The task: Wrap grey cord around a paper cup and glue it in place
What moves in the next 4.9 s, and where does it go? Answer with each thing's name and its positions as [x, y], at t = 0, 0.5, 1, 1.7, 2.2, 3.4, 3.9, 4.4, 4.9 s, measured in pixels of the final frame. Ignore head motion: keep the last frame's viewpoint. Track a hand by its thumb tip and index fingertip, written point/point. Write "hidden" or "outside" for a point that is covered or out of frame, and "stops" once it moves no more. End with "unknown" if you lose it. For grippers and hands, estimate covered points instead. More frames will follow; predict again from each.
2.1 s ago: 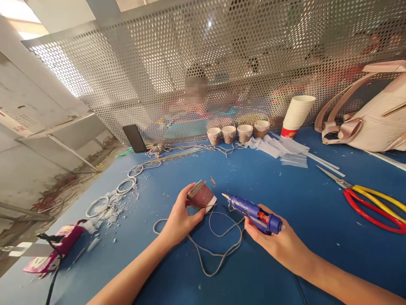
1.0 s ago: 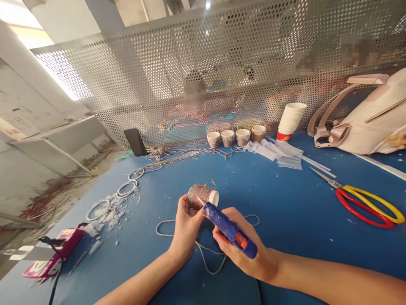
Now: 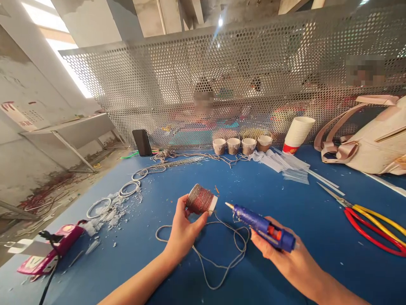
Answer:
cord-wrapped paper cup: [201, 200] [209, 205] [211, 206] [210, 205] [211, 205] [212, 208] stops
blue hot glue gun: [262, 227] [250, 242] [249, 242] [248, 247] [248, 249] [259, 236] stops
left hand: [207, 211]/[196, 198] [212, 219]/[203, 203] [211, 219]/[204, 203] [210, 220]/[205, 204] [211, 220]/[205, 204] [211, 224]/[207, 204] [212, 224]/[207, 205] stops
right hand: [253, 234]/[255, 240] [247, 247]/[249, 251] [247, 246]/[249, 253] [251, 251]/[251, 257] [251, 252]/[250, 259] [252, 242]/[266, 259] [253, 246]/[264, 261] [253, 243]/[265, 258] [253, 246]/[264, 261]

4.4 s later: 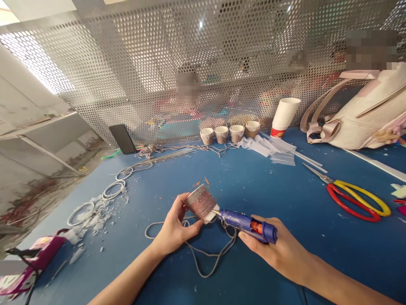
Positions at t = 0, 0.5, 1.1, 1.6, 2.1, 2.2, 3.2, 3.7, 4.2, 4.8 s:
cord-wrapped paper cup: [202, 203] [202, 203] [199, 201] [193, 196] [194, 203] [194, 203] [199, 212] stops
blue hot glue gun: [247, 225] [247, 227] [253, 207] [252, 190] [255, 196] stops
left hand: [202, 219]/[197, 199] [203, 219]/[197, 199] [199, 216]/[191, 195] [197, 206]/[189, 192] [201, 212]/[191, 196] [201, 212]/[190, 196] [207, 225]/[200, 203] stops
right hand: [240, 231]/[253, 244] [240, 235]/[252, 247] [244, 212]/[257, 228] [247, 197]/[249, 194] [227, 223]/[223, 212] [218, 222]/[217, 210] [216, 215]/[215, 225] [217, 216]/[216, 225] [217, 216]/[216, 224] [218, 215]/[217, 222]

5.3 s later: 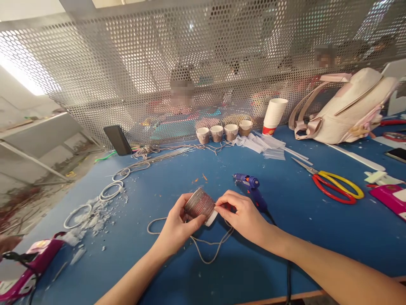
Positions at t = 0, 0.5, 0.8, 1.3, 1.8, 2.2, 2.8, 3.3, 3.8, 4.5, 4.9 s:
cord-wrapped paper cup: [201, 206] [201, 207] [201, 208] [200, 209] [201, 207] [205, 201] [202, 204] [201, 204] [196, 199] stops
left hand: [205, 214]/[200, 201] [199, 209]/[199, 203] [196, 206]/[197, 204] [192, 206]/[193, 208] [191, 209]/[190, 214] [200, 209]/[201, 197] [205, 217]/[199, 199] [204, 217]/[198, 204] [200, 210]/[190, 205] stops
right hand: [217, 207]/[217, 213] [216, 207]/[217, 212] [216, 207]/[218, 212] [214, 208]/[216, 212] [213, 207]/[216, 207] [217, 206]/[217, 210] [217, 205]/[218, 208] [218, 206]/[217, 208] [224, 249]/[217, 246] [250, 199]/[249, 193] [248, 194]/[242, 189]

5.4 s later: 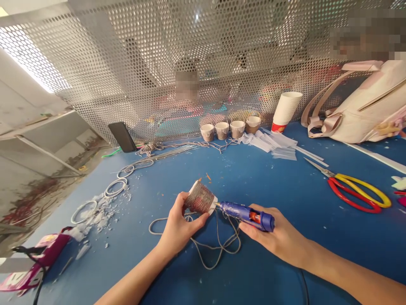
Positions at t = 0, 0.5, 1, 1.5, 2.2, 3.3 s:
blue hot glue gun: [247, 215] [244, 223] [245, 222] [248, 218] [250, 214] [253, 208]
right hand: [239, 224]/[251, 232] [237, 229]/[247, 238] [237, 228]/[245, 236] [240, 225]/[251, 236] [242, 223]/[257, 232] [244, 219]/[263, 232]

